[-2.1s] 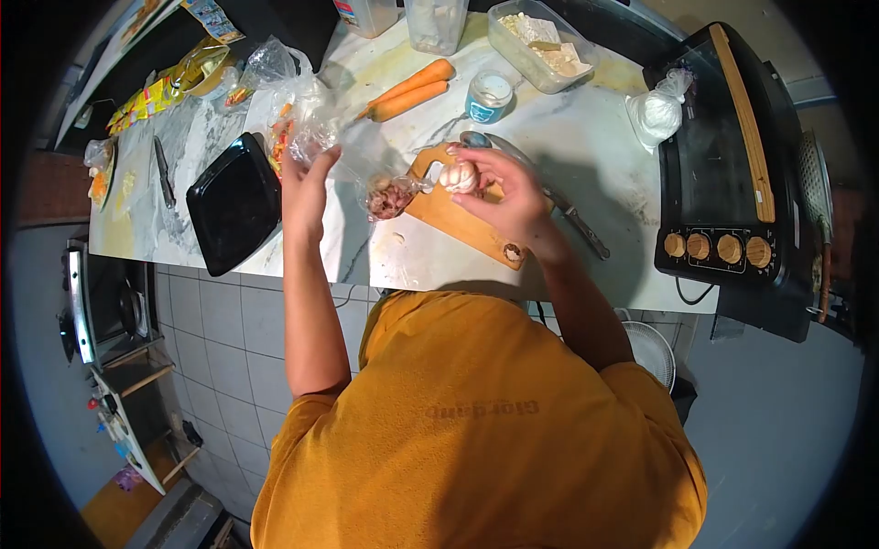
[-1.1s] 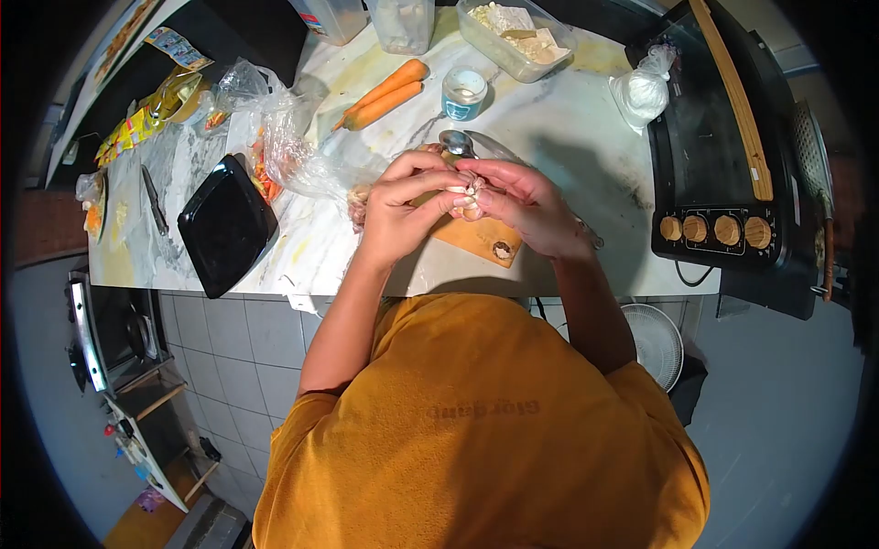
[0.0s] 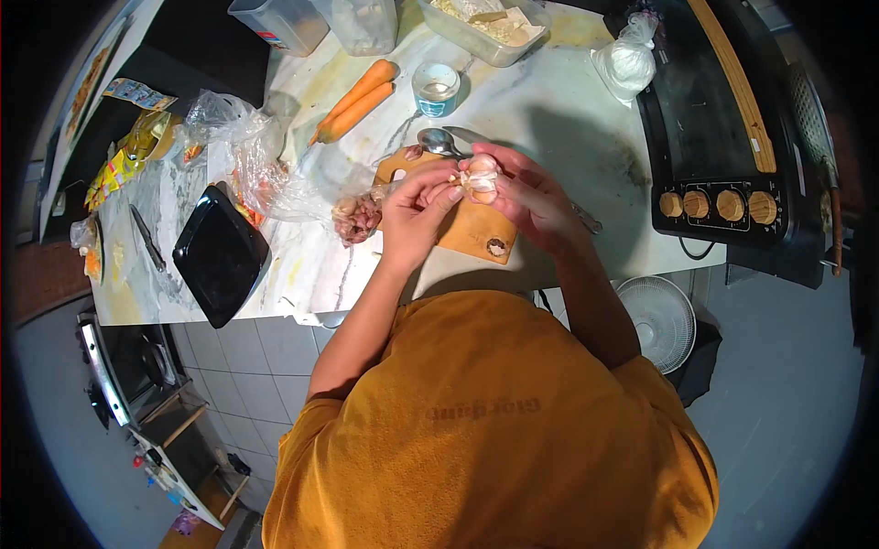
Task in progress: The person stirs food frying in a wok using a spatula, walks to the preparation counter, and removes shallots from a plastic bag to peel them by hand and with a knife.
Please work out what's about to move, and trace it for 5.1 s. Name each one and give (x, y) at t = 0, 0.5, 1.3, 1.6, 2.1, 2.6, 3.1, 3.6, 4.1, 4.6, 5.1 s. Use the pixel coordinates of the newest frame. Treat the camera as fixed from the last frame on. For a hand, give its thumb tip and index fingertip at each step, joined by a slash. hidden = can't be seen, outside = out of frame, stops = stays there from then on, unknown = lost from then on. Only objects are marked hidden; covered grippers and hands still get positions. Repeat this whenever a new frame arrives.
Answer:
garlic bulb: (479, 178) (495, 191) (528, 180) (507, 195) (493, 205) (496, 200) (521, 178) (547, 187) (512, 174) (381, 96) (240, 115)
clear plastic bag of shallots: (334, 205) (334, 205) (334, 205) (334, 205) (334, 205) (334, 205) (334, 205) (334, 205) (354, 208) (328, 192) (344, 189)
garlic clove: hidden hidden hidden hidden hidden hidden (455, 164) (465, 179) (473, 191) stops
left hand: (456, 194)/(448, 166) (460, 195)/(462, 182) (484, 204)/(487, 192) (494, 198)/(500, 171) (481, 204)/(492, 190) (481, 187)/(484, 175) (444, 167)/(444, 154) (482, 190)/(475, 182) (342, 157)/(331, 146) (250, 162)/(249, 147) (300, 192)/(303, 172)
right hand: (500, 177)/(476, 149) (513, 191)/(490, 158) (536, 189)/(530, 163) (520, 201)/(508, 174) (507, 201)/(490, 179) (512, 189)/(491, 168) (543, 177)/(523, 155) (562, 188)/(555, 168) (524, 170)/(513, 151) (391, 89)/(378, 83) (253, 108)/(231, 96)

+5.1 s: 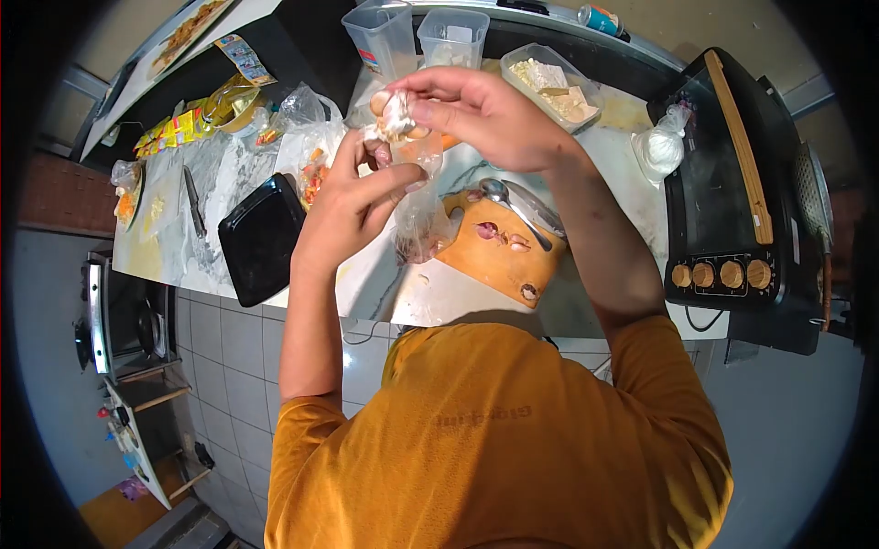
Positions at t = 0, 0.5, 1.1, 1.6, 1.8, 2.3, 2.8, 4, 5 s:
clear plastic bag of shallots: (418, 209) (423, 208) (413, 182) (405, 159) (471, 148) (608, 243) (624, 264) (621, 257) (641, 236)
left hand: (405, 192)/(418, 176) (396, 188)/(406, 171) (395, 150)/(391, 142) (271, 128)/(280, 129) (360, 121)/(330, 113) (578, 222)/(584, 207) (639, 260)/(632, 258) (626, 255)/(619, 246) (627, 261)/(632, 251)
right hand: (413, 111)/(386, 95) (431, 146)/(409, 125) (399, 236)/(392, 174) (442, 175)/(431, 182) (509, 162)/(503, 183) (628, 230)/(617, 216) (635, 266)/(642, 239) (617, 246)/(603, 249) (630, 242)/(627, 239)

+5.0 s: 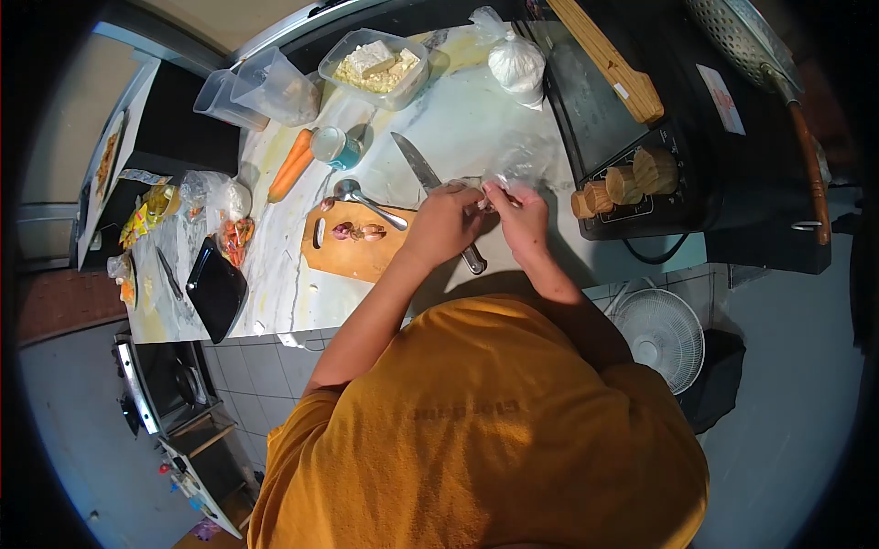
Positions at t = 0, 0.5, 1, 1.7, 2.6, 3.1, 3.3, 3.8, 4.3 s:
clear plastic bag of shallots: (508, 176) (478, 192) (478, 187) (492, 204) (490, 207) (492, 215) (494, 228) (489, 233) (467, 217)
left hand: (476, 215)/(481, 200) (480, 207)/(487, 192) (476, 202)/(468, 198) (476, 202)/(474, 192) (475, 200)/(471, 195) (473, 201)/(469, 196) (473, 207)/(469, 201) (478, 203)/(476, 200) (444, 191)/(444, 189)
right hand: (489, 188)/(487, 186) (486, 201)/(480, 197) (492, 196)/(489, 189) (493, 203)/(490, 198) (492, 197)/(492, 195) (492, 206)/(491, 201) (494, 207)/(490, 195) (495, 210)/(492, 200) (475, 212)/(478, 196)

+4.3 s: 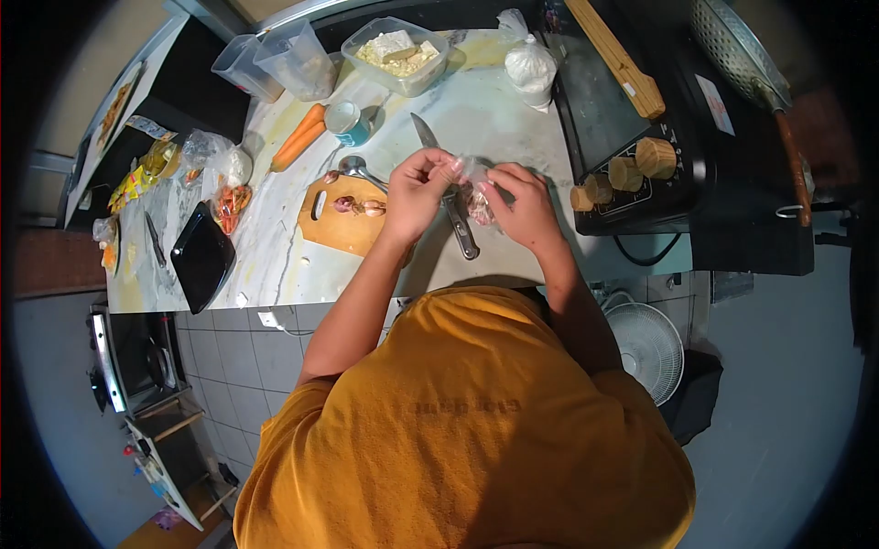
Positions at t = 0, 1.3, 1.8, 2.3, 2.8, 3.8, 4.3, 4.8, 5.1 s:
clear plastic bag of shallots: (475, 195) (250, 192) stops
small unpeeled shallot: (331, 176) (331, 176) (326, 175) (295, 169) (275, 164) (333, 191) (344, 175) (351, 179) (359, 184)
large kitchen knife: (445, 185) (445, 185) (445, 185) (440, 168) (462, 156) (354, 119) (371, 127) (375, 138) (386, 140)
left hand: (458, 165)/(457, 164) (320, 181)/(312, 170) (324, 179)/(317, 173) (283, 172)/(292, 156) (254, 170)/(272, 153) (314, 189)/(330, 176) (330, 194)/(328, 169) (333, 195)/(333, 180) (340, 194)/(340, 181)
right hand: (483, 190)/(487, 177) (389, 183)/(395, 176) (399, 199)/(404, 193) (445, 217)/(464, 209) (457, 202)/(465, 205) (329, 182)/(336, 185) (340, 169)/(339, 175) (346, 171)/(353, 182) (355, 171)/(360, 183)

